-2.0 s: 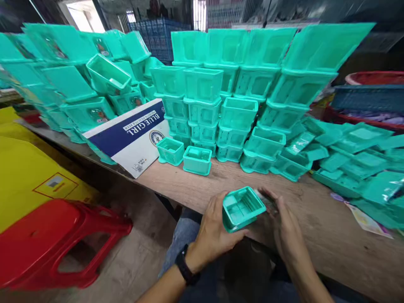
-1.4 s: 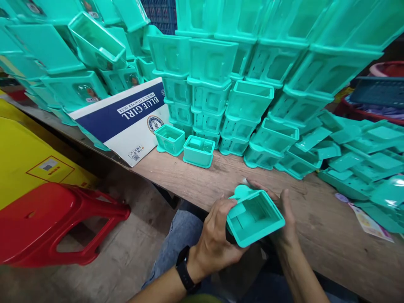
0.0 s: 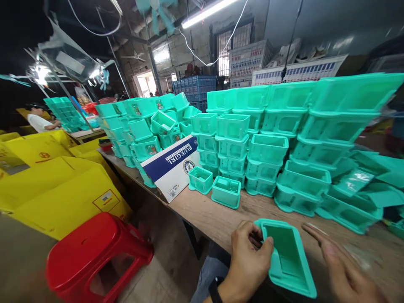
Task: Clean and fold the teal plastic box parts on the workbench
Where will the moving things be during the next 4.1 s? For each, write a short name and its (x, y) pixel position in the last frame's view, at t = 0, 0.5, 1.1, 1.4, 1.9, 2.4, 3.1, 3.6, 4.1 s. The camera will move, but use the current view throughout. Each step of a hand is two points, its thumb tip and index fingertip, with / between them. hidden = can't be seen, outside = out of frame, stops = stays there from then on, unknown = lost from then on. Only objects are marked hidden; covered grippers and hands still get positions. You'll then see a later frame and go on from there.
teal plastic box: (285, 255) (280, 240) (281, 231) (282, 228) (254, 202) stops
teal plastic box: (348, 210) (348, 210) (348, 210) (348, 210) (348, 210) (348, 210) (344, 202) (353, 226) (352, 223)
left hand: (271, 241)/(263, 243) (240, 192)/(236, 191) (225, 197)/(227, 193) (222, 195)/(230, 199) unknown
right hand: (314, 243)/(299, 228) (295, 236)/(289, 226) unknown

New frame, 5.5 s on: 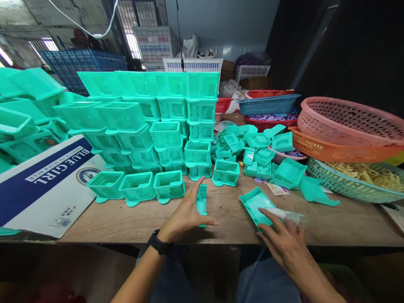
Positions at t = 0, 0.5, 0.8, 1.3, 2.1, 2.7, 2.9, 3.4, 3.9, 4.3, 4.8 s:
wide teal box half: (259, 207) (235, 210) (218, 216) (227, 220) (209, 219) (205, 217) (205, 216) (205, 215) (204, 214) (203, 214) (198, 218)
narrow teal box half: (201, 203) (207, 212) (207, 214) (209, 216) (198, 224) (192, 227) (191, 228) (190, 227) (192, 226) (190, 226) (188, 224)
left hand: (217, 224)/(202, 177) (222, 247)/(204, 188) (222, 249)/(204, 191) (223, 250)/(205, 192) (210, 259)/(197, 202) (207, 259)/(190, 205) (206, 259)/(189, 205) (206, 256)/(191, 204) (208, 257)/(193, 205) (206, 254)/(192, 204) (203, 274)/(192, 203)
right hand: (264, 231)/(259, 227) (234, 234)/(226, 228) (230, 233)/(216, 228) (237, 242)/(239, 199) (215, 252)/(217, 197) (207, 254)/(209, 201) (210, 254)/(208, 200) (209, 259)/(209, 197) (209, 252)/(208, 200) (206, 256)/(207, 199) (201, 256)/(209, 204)

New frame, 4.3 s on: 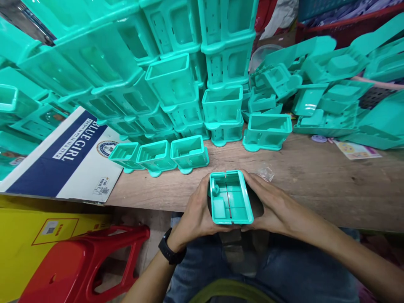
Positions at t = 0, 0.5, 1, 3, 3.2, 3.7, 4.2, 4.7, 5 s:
wide teal box half: (239, 197) (235, 199) (235, 195) hidden (240, 205) (243, 203) stops
narrow teal box half: (219, 198) (215, 196) (216, 189) hidden (221, 198) stops
left hand: (240, 228)/(219, 174) (238, 248)/(219, 173) (246, 216)/(209, 182) unknown
right hand: (239, 226)/(239, 170) (232, 224)/(242, 175) (241, 210)/(245, 175) unknown

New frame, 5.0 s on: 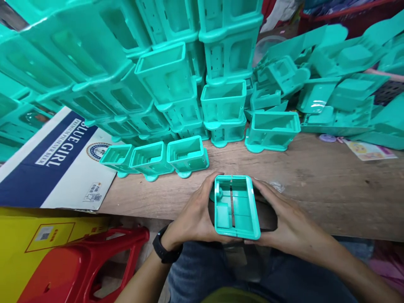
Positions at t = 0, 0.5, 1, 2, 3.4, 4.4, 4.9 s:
wide teal box half: (245, 207) (243, 207) (244, 208) (246, 208) (245, 216) (245, 223) (240, 207)
narrow teal box half: (223, 205) (220, 208) (220, 207) (222, 210) (222, 214) (220, 220) (217, 201)
left hand: (241, 243)/(224, 173) (242, 243)/(221, 175) (246, 243)/(218, 176) (246, 247)/(219, 175) (238, 249)/(222, 177) (235, 247)/(223, 181) (224, 234)/(221, 185)
right hand: (243, 230)/(244, 178) (244, 234)/(243, 174) (245, 233)/(243, 173) (249, 227)/(242, 175) (252, 230)/(245, 183) (245, 242)/(245, 186) (231, 232)/(247, 180)

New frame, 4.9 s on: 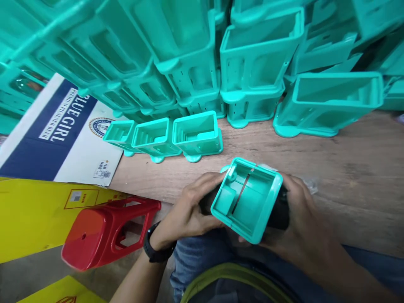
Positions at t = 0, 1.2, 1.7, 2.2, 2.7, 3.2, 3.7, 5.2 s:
wide teal box half: (258, 203) (245, 221) (255, 214) (251, 227) (270, 212) (283, 205) (293, 211) (284, 204)
narrow teal box half: (230, 192) (235, 196) (245, 189) (242, 196) (260, 182) (267, 177) (274, 179) (268, 170)
left hand: (235, 229)/(237, 175) (250, 248)/(220, 190) (247, 233)/(223, 181) (272, 233)/(240, 172) (286, 229)/(261, 175) (289, 226)/(258, 178) (286, 229)/(253, 171) (299, 248)/(239, 159)
right hand: (242, 227)/(271, 172) (277, 180)/(239, 182) (292, 172)/(254, 172) (260, 198)/(240, 171) (281, 187)/(258, 164) (319, 162)/(263, 153) (368, 141)/(282, 151) (392, 136)/(287, 142)

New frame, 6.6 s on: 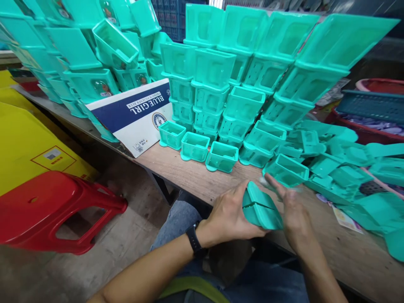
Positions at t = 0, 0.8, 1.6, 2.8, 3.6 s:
wide teal box half: (258, 214) (261, 212) (253, 214) (269, 227) (262, 219)
narrow teal box half: (263, 199) (268, 201) (253, 198) (259, 202) (255, 201)
left hand: (271, 232)/(258, 187) (274, 236)/(258, 181) (248, 233)/(257, 178) (263, 235)/(253, 196) (256, 230)/(248, 188)

